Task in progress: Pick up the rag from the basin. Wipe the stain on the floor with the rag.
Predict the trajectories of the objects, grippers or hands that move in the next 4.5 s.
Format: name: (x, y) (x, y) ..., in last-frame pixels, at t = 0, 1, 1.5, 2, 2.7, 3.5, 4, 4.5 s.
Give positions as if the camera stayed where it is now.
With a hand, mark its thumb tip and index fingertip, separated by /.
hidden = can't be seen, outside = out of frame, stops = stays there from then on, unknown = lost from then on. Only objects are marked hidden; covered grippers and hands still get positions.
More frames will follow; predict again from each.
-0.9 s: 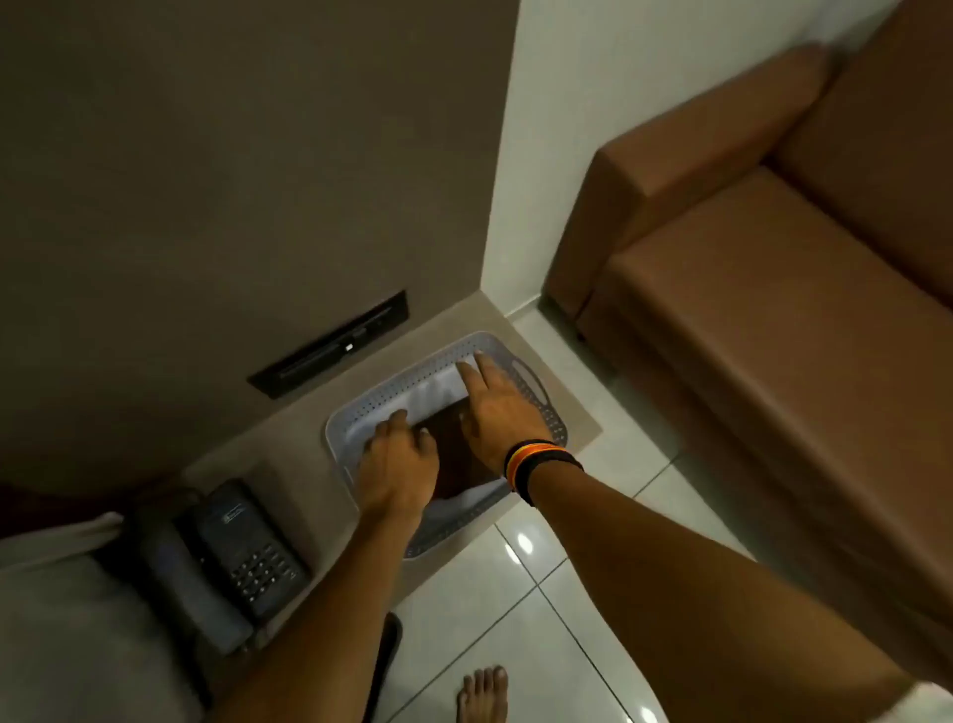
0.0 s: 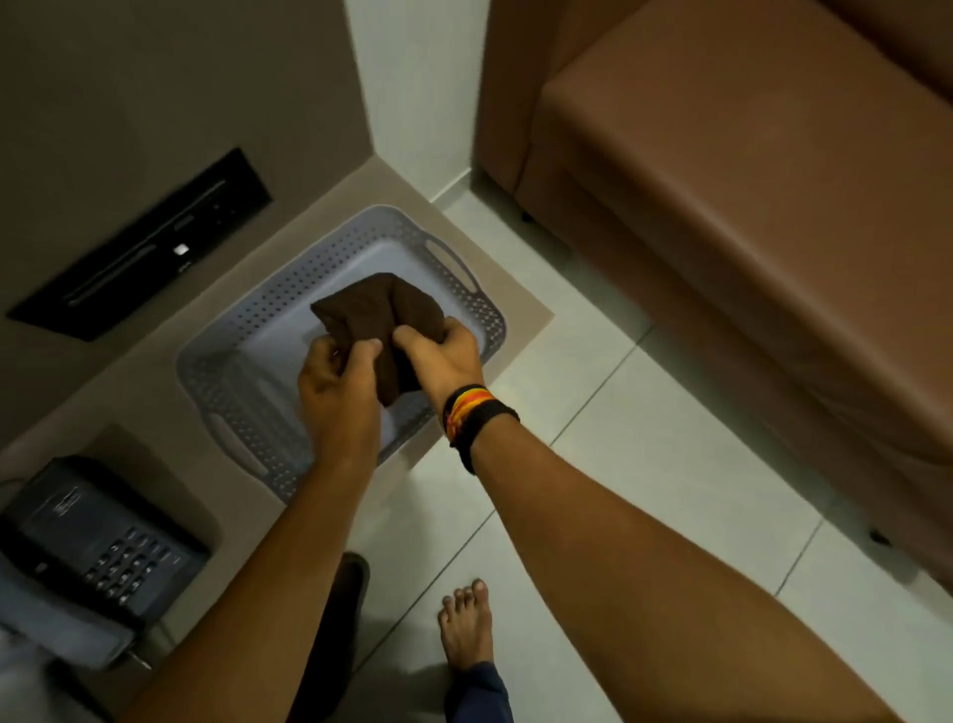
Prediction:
dark brown folded rag: (381, 328) (723, 575) outside (733, 722) (743, 696) (803, 649) (798, 614) (773, 586)
left hand: (372, 347)/(374, 339) (706, 568)/(695, 572) outside/(755, 704) (724, 669)/(710, 571) (706, 671)/(708, 573) (709, 671)/(712, 573) (706, 671)/(714, 573) (701, 668)/(709, 572)
right hand: (394, 338)/(405, 335) (751, 584)/(776, 568) outside (752, 695)/outside (735, 680)/(756, 667) (804, 628)/(830, 637) (796, 596)/(819, 593) (764, 571)/(783, 559)

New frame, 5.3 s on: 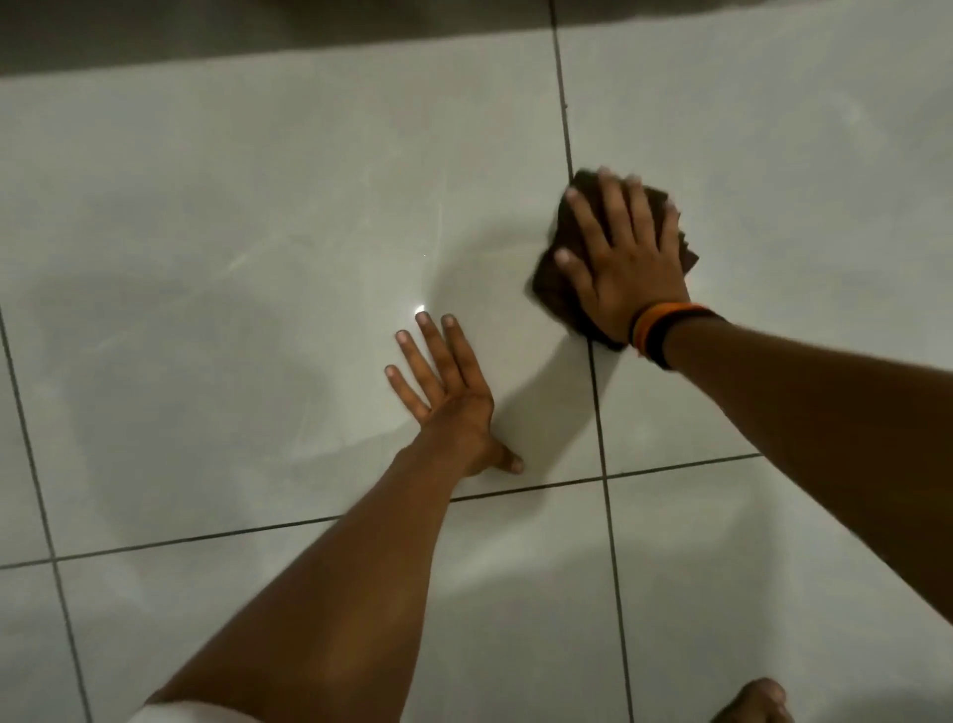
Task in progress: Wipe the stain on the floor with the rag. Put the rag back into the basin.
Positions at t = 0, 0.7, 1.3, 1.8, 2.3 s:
dark brown folded rag: (612, 256) (423, 336) (523, 468) (406, 636) hidden
left hand: (530, 483)/(440, 327) (409, 530)/(290, 389) (374, 506)/(269, 393) (148, 560)/(279, 512) unknown
right hand: (564, 252)/(576, 196) (371, 352)/(380, 291) (530, 507)/(613, 501) (423, 722)/(432, 594) unknown

